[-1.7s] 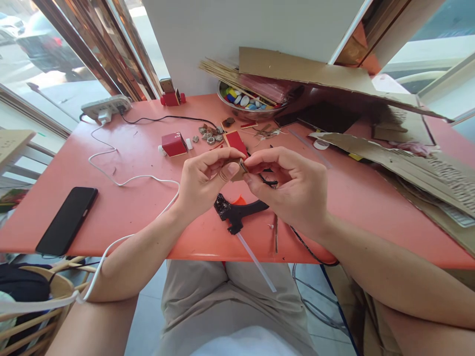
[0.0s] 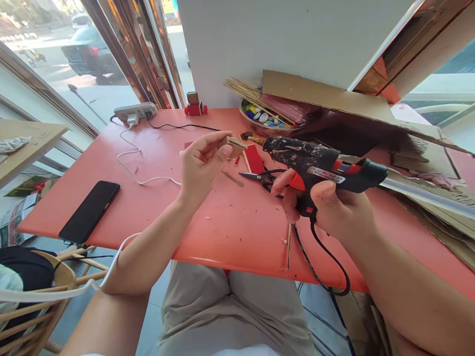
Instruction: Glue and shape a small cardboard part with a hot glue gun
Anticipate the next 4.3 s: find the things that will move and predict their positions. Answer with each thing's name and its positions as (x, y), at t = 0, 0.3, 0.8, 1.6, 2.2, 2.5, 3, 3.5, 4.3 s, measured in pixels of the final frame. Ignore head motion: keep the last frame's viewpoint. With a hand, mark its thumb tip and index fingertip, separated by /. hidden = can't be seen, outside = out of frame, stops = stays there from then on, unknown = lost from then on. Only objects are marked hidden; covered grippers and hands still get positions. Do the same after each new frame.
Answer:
small brown cardboard piece: (234, 147) (232, 147) (230, 148) (230, 149) (231, 147) (232, 147) (232, 146) (234, 149) (264, 178)
black hot glue gun: (318, 166) (309, 171) (307, 171) (307, 171) (301, 176) (291, 180) (277, 188) (246, 207) (248, 221)
left hand: (235, 145)/(230, 136) (242, 152)/(233, 139) (246, 153)/(237, 140) (245, 153)/(238, 140) (240, 151)/(234, 137) (239, 150)/(230, 136) (239, 149)/(230, 137) (230, 142)/(226, 133) (273, 169)/(262, 165)
right hand: (323, 184)/(276, 195) (309, 188)/(282, 204) (309, 188)/(278, 202) (316, 186)/(279, 200) (288, 195)/(272, 204) (275, 199)/(276, 201) (255, 201)/(276, 200) (252, 207)/(250, 198) (258, 191)/(263, 173)

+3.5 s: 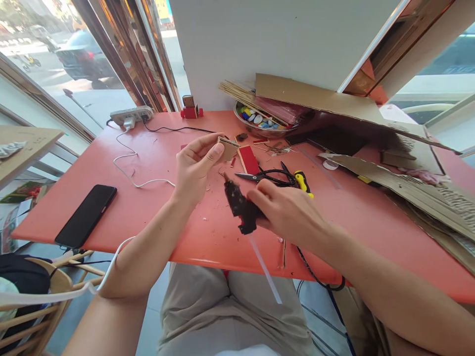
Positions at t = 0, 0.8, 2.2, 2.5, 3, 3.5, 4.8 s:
small brown cardboard piece: (228, 150) (257, 179) (260, 188) stops
black hot glue gun: (243, 208) (243, 222) stops
left hand: (224, 144)/(221, 136) (265, 169)/(256, 166) (275, 182)/(263, 174) (276, 181)/(259, 175) (274, 179)/(258, 174) (274, 180)/(257, 174) (266, 183)/(258, 174)
right hand: (249, 207)/(246, 199) (252, 191)/(256, 173) (269, 188)/(263, 191) (270, 188)/(264, 191) (262, 191)/(261, 191) (263, 193)/(261, 189) (263, 195)/(265, 188)

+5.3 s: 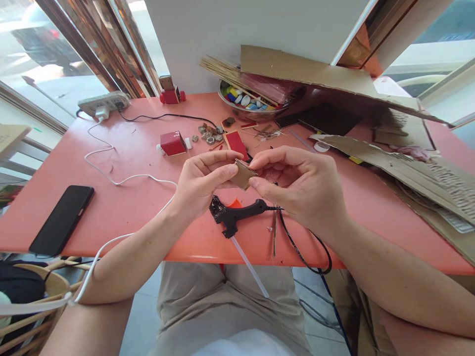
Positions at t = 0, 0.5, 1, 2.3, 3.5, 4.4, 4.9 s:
small brown cardboard piece: (243, 175) (245, 179) (246, 179) (246, 181) (229, 168) (227, 158) (238, 172)
left hand: (250, 169)/(242, 161) (254, 174)/(241, 166) (252, 175)/(241, 165) (250, 177)/(244, 167) (225, 166)/(222, 157) (222, 153)/(211, 146) (233, 171)/(230, 162)
right hand: (246, 180)/(249, 177) (248, 184)/(248, 178) (248, 183)/(248, 179) (249, 185)/(253, 180) (271, 140)/(279, 144) (262, 142)/(270, 144) (233, 177)/(243, 164)

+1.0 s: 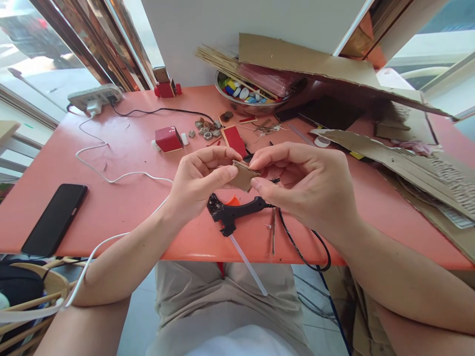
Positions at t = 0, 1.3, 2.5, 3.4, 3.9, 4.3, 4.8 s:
small brown cardboard piece: (244, 176) (244, 178) (227, 164) (225, 155) (236, 169) (240, 172) (242, 177)
left hand: (251, 172)/(239, 162) (249, 175)/(242, 163) (222, 163)/(219, 153) (220, 149)/(208, 141) (231, 168)/(228, 159) (236, 177)/(234, 166) (237, 181)/(239, 170)
right hand: (247, 180)/(247, 177) (248, 183)/(251, 177) (271, 135)/(278, 139) (261, 137)/(269, 139) (230, 174)/(241, 161) (229, 182)/(244, 172) (238, 180)/(248, 178)

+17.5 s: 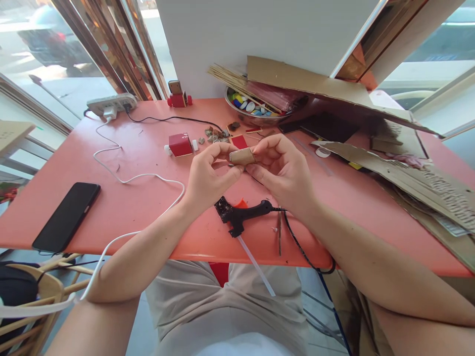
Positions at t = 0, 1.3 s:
small brown cardboard piece: (242, 156) (248, 165)
left hand: (238, 167)/(237, 157) (236, 168)/(243, 165)
right hand: (239, 166)/(254, 155) (247, 152)/(250, 162)

